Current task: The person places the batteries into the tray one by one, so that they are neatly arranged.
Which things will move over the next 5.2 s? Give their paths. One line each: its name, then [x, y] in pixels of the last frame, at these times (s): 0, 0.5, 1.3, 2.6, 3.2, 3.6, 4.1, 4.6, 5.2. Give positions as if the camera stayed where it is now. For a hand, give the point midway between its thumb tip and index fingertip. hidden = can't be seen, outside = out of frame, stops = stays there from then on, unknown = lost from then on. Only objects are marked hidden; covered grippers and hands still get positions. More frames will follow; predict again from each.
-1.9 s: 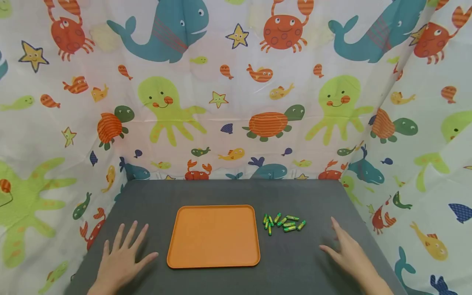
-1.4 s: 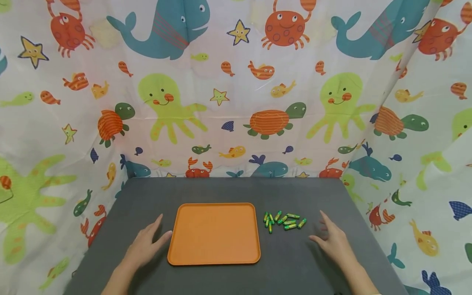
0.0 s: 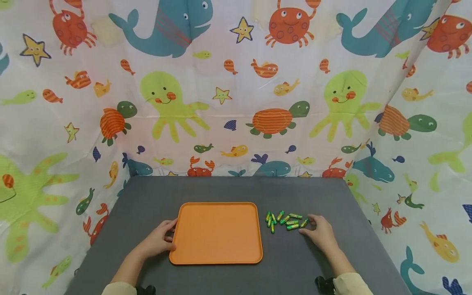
green and yellow battery: [304, 223] [307, 222] [300, 212] [269, 206] [258, 206] [251, 205] [243, 207] [234, 207] [215, 213]
right hand: [305, 222] [306, 221] [300, 210] [269, 205] [258, 205] [252, 205] [244, 206] [234, 207] [216, 213]

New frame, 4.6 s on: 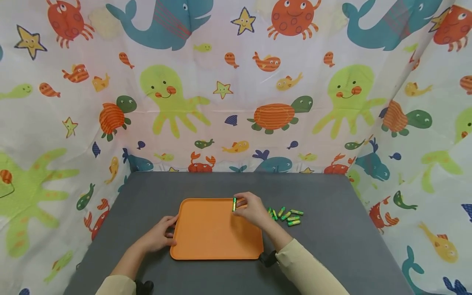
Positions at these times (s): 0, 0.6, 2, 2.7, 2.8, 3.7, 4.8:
green and yellow battery: [235, 204] [216, 210] [201, 219] stops
right hand: [235, 204] [217, 210] [202, 218] [207, 212] [209, 209] [237, 199] [282, 212]

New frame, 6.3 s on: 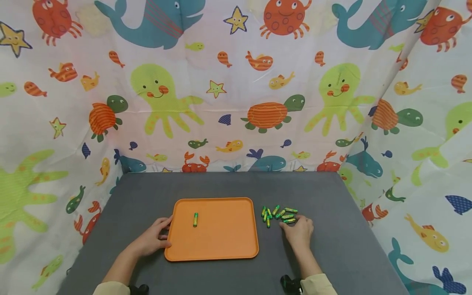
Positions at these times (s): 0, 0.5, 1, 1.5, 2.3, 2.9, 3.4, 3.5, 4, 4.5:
green and yellow battery: [289, 220] [292, 219] [283, 213] [269, 211] [242, 203] [231, 204] [219, 207] [216, 207] [207, 212] [202, 216]
right hand: [290, 219] [293, 217] [284, 212] [270, 209] [242, 202] [231, 203] [219, 206] [217, 207] [208, 211] [203, 215]

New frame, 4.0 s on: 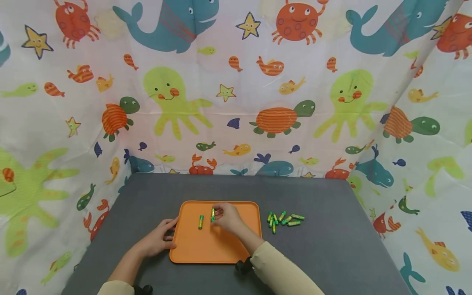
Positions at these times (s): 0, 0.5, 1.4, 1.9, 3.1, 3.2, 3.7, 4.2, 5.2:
green and yellow battery: [213, 215] [208, 219] [206, 222] [210, 222] stops
right hand: [214, 214] [209, 218] [205, 221] [212, 217] [266, 207] [272, 208] [290, 216] [293, 221] [292, 213]

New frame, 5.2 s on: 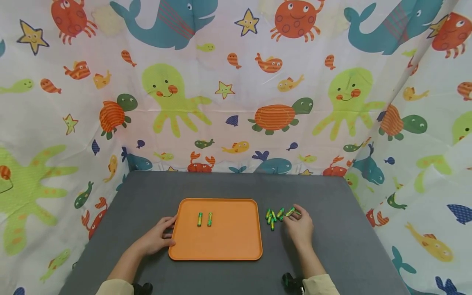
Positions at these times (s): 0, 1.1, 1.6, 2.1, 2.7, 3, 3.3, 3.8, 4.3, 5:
green and yellow battery: [290, 212] [250, 205] [230, 211] [217, 216] [208, 219] stops
right hand: [291, 210] [251, 203] [231, 211] [218, 215] [214, 218] [213, 219] [214, 218] [222, 211] [241, 202] [275, 199]

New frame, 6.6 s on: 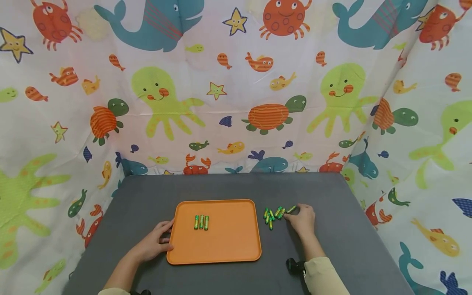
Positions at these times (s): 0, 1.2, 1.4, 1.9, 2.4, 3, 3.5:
green and yellow battery: [291, 209] [279, 196] [271, 196] [245, 207] [220, 218] [210, 223] [208, 223]
right hand: [292, 209] [278, 195] [270, 194] [245, 205] [221, 217] [213, 221] [213, 223]

